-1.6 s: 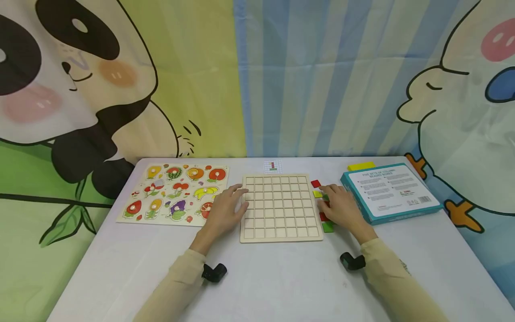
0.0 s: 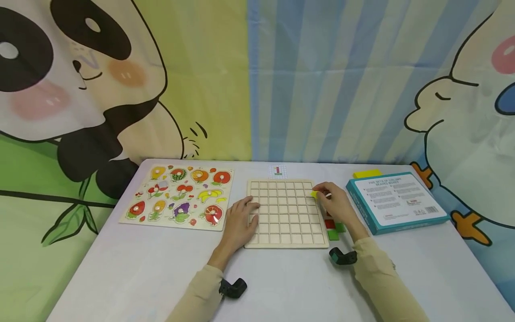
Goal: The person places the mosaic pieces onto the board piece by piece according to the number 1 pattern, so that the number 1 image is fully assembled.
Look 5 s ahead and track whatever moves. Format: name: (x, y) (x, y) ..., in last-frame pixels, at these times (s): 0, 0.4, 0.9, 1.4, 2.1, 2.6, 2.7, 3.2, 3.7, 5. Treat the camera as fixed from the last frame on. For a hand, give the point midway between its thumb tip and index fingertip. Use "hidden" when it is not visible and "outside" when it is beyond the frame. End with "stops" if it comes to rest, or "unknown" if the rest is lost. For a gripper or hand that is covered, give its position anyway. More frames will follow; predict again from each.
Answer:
yellow mosaic tile: (315, 194) (296, 193) (281, 192) (273, 193) stops
right hand: (315, 191) (296, 189) (280, 188) (272, 190) (271, 191) (283, 187) (288, 187) (309, 187) (316, 190) (309, 188)

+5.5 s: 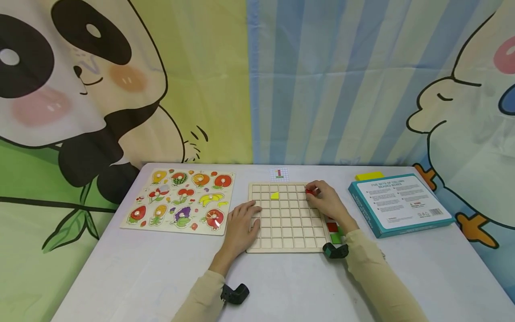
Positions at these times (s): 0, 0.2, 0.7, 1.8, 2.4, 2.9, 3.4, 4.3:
red square mosaic tile: (309, 191) (306, 191) (298, 191) (285, 194) stops
right hand: (305, 192) (302, 192) (294, 193) (277, 196) (279, 197) (288, 197) (314, 208) (332, 217)

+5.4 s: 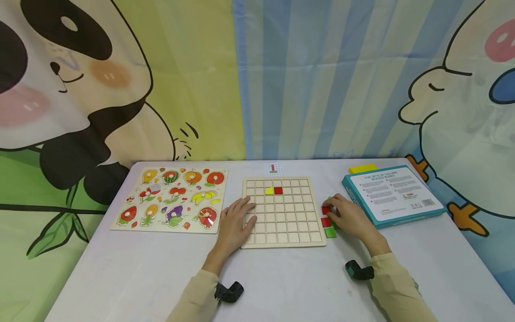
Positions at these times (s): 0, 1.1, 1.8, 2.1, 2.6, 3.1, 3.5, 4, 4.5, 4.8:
red square mosaic tile: (326, 209) (296, 200) (280, 199) stops
right hand: (324, 212) (292, 202) (277, 199) (274, 200) (275, 200) (279, 200) (290, 202) (306, 210) (320, 218) (323, 223)

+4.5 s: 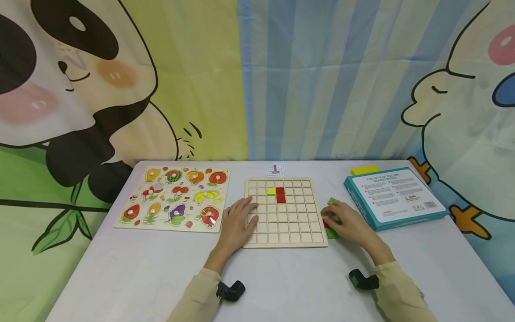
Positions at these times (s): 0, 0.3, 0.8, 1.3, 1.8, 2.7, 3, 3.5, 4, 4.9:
red square mosaic tile: (327, 223) (327, 222) (328, 222) (327, 219) (314, 215) (291, 208) (285, 206) stops
right hand: (321, 219) (325, 224) (326, 224) (326, 221) (313, 215) (291, 207) (285, 205) (281, 205) (282, 210) (307, 213)

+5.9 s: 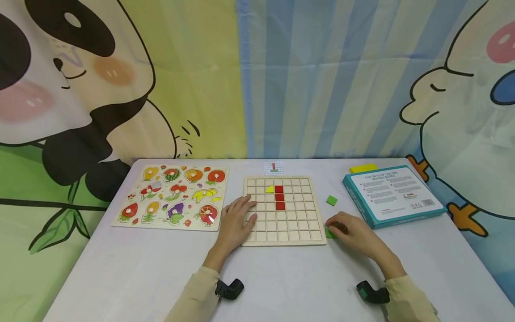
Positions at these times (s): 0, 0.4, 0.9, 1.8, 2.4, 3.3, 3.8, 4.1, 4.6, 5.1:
green square mosaic tile: (330, 233) (331, 234) (331, 234) (317, 222) (298, 219) (278, 215) (272, 215) stops
right hand: (327, 230) (329, 238) (329, 234) (317, 222) (300, 219) (280, 213) (273, 214) (272, 216) (279, 221) (301, 215)

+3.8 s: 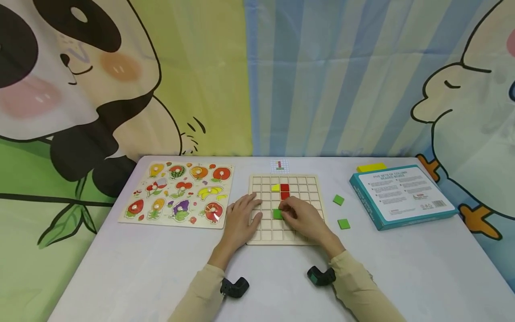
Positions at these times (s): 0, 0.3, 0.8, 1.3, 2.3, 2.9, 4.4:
green square mosaic tile: (344, 224) (344, 224) (344, 224) (344, 223) (344, 221) (341, 222) (303, 212)
right hand: (278, 213) (277, 215) (285, 220) (307, 215) (333, 225) (333, 224) (296, 215)

